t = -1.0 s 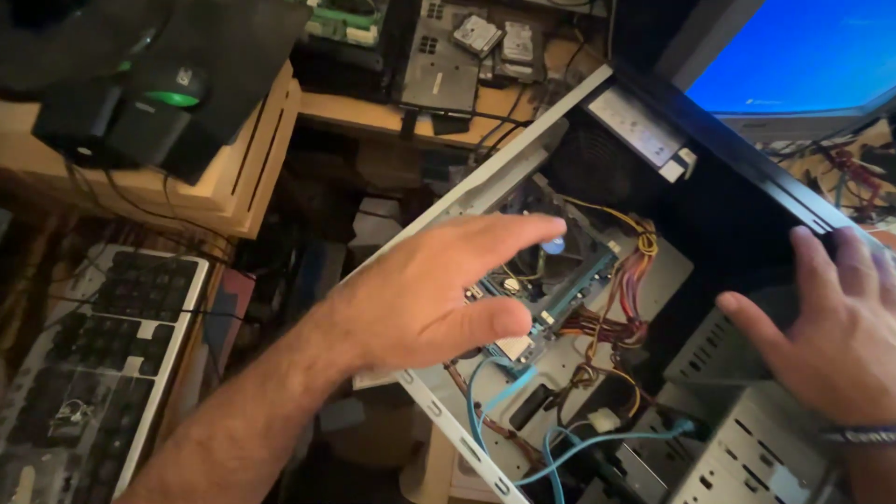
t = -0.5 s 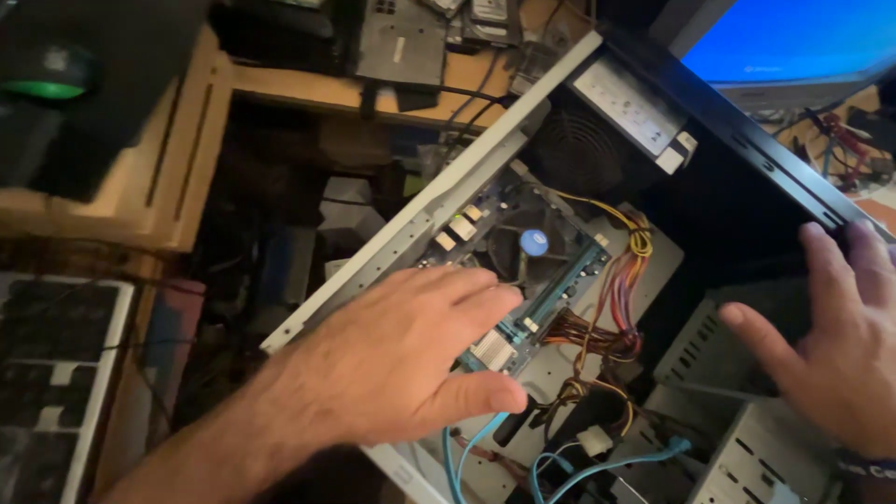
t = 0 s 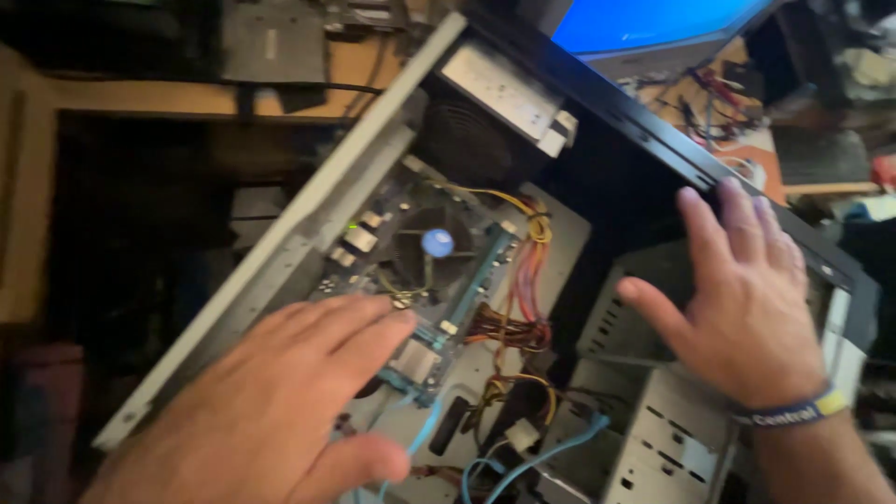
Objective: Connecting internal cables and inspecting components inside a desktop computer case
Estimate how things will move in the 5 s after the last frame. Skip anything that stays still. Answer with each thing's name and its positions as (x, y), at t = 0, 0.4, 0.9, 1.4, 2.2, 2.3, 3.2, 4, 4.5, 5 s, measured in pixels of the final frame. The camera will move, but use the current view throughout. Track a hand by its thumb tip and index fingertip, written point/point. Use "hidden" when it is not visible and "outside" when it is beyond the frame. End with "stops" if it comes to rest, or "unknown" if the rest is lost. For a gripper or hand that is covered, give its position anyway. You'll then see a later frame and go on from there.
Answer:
left hand: (402, 476)/(412, 314) (393, 481)/(410, 322) (405, 452)/(403, 316) (404, 424)/(401, 309) (407, 417)/(396, 306) (406, 413)/(396, 299) (389, 340)/(415, 307) (384, 326)/(408, 302) (385, 329)/(409, 305) (393, 337)/(416, 310)
right hand: (626, 290)/(688, 192) (629, 289)/(691, 193) (625, 288)/(689, 191) (626, 284)/(690, 196) (626, 280)/(686, 195) (627, 276)/(686, 193) stops

